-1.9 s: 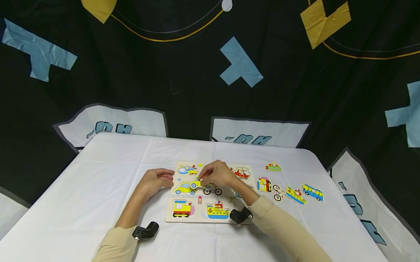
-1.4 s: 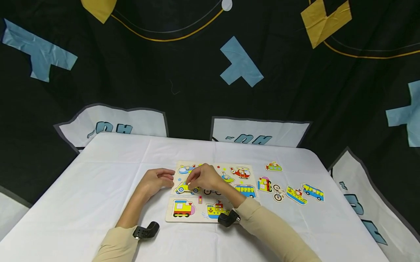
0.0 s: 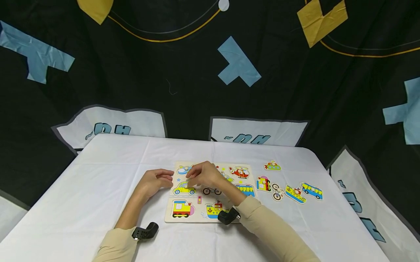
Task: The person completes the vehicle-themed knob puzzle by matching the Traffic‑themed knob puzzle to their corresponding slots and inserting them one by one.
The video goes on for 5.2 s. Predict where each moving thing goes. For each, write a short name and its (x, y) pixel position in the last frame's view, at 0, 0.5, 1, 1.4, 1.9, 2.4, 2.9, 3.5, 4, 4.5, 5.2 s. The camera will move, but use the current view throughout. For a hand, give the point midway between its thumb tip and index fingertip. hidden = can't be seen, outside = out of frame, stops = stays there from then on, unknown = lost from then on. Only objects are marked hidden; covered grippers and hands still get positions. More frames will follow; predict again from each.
bicycle puzzle piece: (277, 191) (277, 191) (277, 191) (277, 191) (277, 191) (277, 191) (278, 192) (278, 191) (269, 187) (250, 182) (225, 186)
right hand: (183, 180) (204, 170) (232, 167) (251, 169) (267, 178) (271, 186) (271, 189) (272, 188) (262, 184) (243, 179) (219, 184)

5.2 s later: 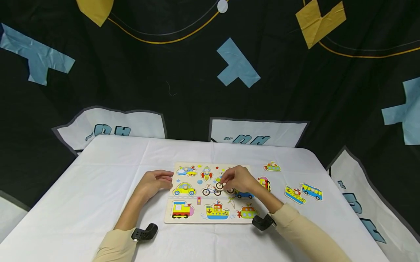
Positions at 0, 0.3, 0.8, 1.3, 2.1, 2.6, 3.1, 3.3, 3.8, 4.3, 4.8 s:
bicycle puzzle piece: (224, 187) (218, 189) (212, 191) stops
right hand: (218, 185) (212, 187) (207, 189) (204, 190) (211, 182) (237, 171) (265, 170) (276, 170) (297, 176) (304, 183) (304, 187)

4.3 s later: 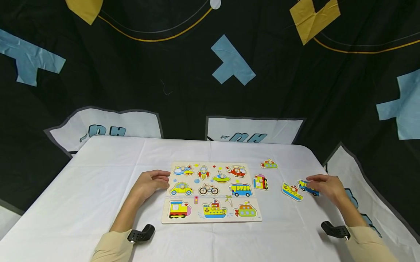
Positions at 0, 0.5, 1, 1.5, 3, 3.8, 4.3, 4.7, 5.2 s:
blue and yellow bus puzzle piece: (308, 188) (309, 188) (308, 188) (304, 183) (244, 188) stops
right hand: (301, 180) (301, 184) (301, 185) (299, 181) (238, 186) (234, 189) (234, 186) (245, 173) (254, 177)

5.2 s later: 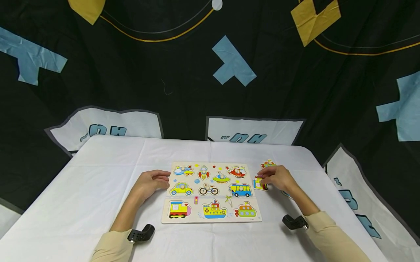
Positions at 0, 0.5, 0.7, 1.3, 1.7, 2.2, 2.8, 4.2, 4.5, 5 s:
red and yellow train puzzle piece: (261, 183) (260, 183) (260, 183) (258, 181) (246, 183) (223, 188) (197, 200) (178, 209) stops
right hand: (254, 178) (253, 180) (253, 181) (252, 178) (241, 181) (218, 188) (192, 199) (173, 210) (173, 209) (191, 188)

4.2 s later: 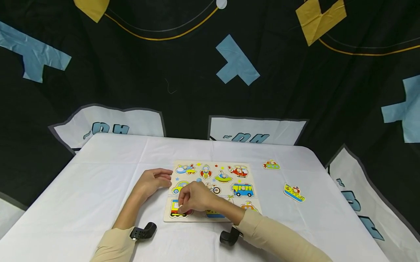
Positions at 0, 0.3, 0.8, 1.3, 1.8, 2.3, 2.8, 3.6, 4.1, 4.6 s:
yellow and blue ship puzzle piece: (294, 193) (294, 193) (294, 193) (294, 193) (294, 193) (294, 193) (294, 193) (295, 193) (293, 191) (281, 188)
right hand: (175, 208) (175, 207) (193, 187) (217, 176) (250, 172) (274, 176) (286, 184) (287, 190) (286, 188) (273, 185)

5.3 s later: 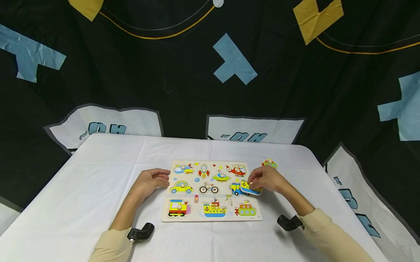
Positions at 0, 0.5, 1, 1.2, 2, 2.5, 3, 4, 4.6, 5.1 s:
yellow and blue ship puzzle piece: (251, 188) (230, 196) (219, 207) (216, 209) stops
right hand: (244, 184) (224, 193) (213, 204) (210, 206) (208, 208) (211, 195) (231, 169) (263, 156) (263, 161) (263, 162)

